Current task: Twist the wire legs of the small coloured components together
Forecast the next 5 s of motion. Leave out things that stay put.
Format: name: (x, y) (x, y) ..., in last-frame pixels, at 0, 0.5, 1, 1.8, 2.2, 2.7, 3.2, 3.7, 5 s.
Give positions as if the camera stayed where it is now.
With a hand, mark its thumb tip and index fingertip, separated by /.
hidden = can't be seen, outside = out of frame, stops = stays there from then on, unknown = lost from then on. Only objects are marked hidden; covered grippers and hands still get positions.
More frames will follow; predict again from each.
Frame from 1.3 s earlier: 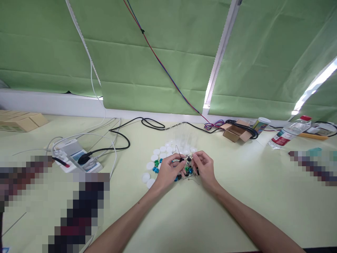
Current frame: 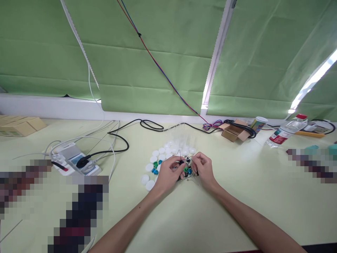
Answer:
right hand: (192, 155)/(196, 164) (192, 157)/(197, 165) (192, 157)/(196, 164) (192, 156)/(196, 164) (192, 157)/(197, 165) (195, 154)/(194, 160) (193, 155)/(187, 154) (192, 155)/(187, 154) (193, 154)/(191, 159)

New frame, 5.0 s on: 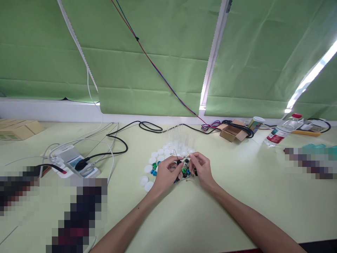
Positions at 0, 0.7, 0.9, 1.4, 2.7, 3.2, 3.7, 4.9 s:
right hand: (191, 155)/(189, 160) (191, 155)/(192, 163) (191, 155)/(193, 163) (191, 155)/(194, 165) (192, 153)/(189, 157) (191, 155)/(186, 152) (190, 156)/(186, 154) (189, 156)/(189, 158)

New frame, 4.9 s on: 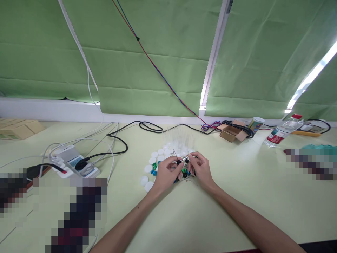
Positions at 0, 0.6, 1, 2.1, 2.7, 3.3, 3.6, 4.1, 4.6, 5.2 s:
right hand: (189, 156)/(189, 158) (189, 156)/(190, 161) (189, 156)/(191, 163) (191, 159)/(195, 166) (192, 155)/(189, 159) (190, 156)/(186, 156) (190, 156)/(186, 156) (190, 157)/(186, 157) stops

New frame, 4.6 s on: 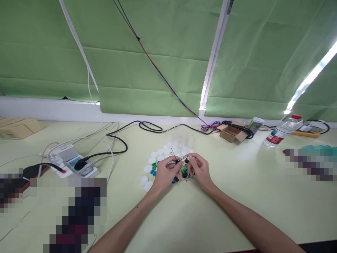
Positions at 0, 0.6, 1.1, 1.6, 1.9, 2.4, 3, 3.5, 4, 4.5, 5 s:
right hand: (190, 156)/(185, 158) (190, 157)/(186, 159) (190, 157)/(187, 160) (191, 156)/(189, 163) (191, 156)/(191, 164) (191, 156)/(193, 166) (191, 156)/(193, 166) (190, 157)/(186, 153) (189, 157)/(186, 156) (189, 157)/(187, 158) (189, 157)/(188, 161)

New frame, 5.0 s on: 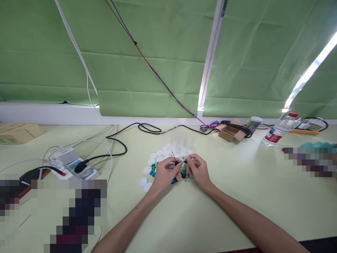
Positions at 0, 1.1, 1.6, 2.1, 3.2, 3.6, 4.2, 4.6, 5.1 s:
right hand: (187, 157)/(187, 162) (187, 158)/(191, 167) (187, 159)/(191, 167) (187, 158)/(184, 157) (188, 157)/(188, 163) (188, 157)/(190, 165) (188, 157)/(191, 167) (188, 157)/(192, 166) (189, 156)/(186, 156)

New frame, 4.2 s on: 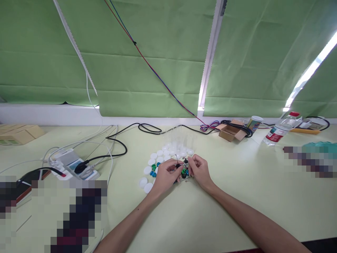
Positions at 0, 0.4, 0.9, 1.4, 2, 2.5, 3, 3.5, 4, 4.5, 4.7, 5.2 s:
right hand: (188, 158)/(192, 167) (188, 157)/(192, 166) (189, 156)/(186, 156) (188, 157)/(185, 155) (187, 157)/(186, 158) (187, 158)/(188, 163) (187, 158)/(189, 165) (187, 158)/(191, 166) (187, 158)/(192, 167) (188, 157)/(191, 165) (190, 156)/(188, 162) (188, 157)/(184, 156)

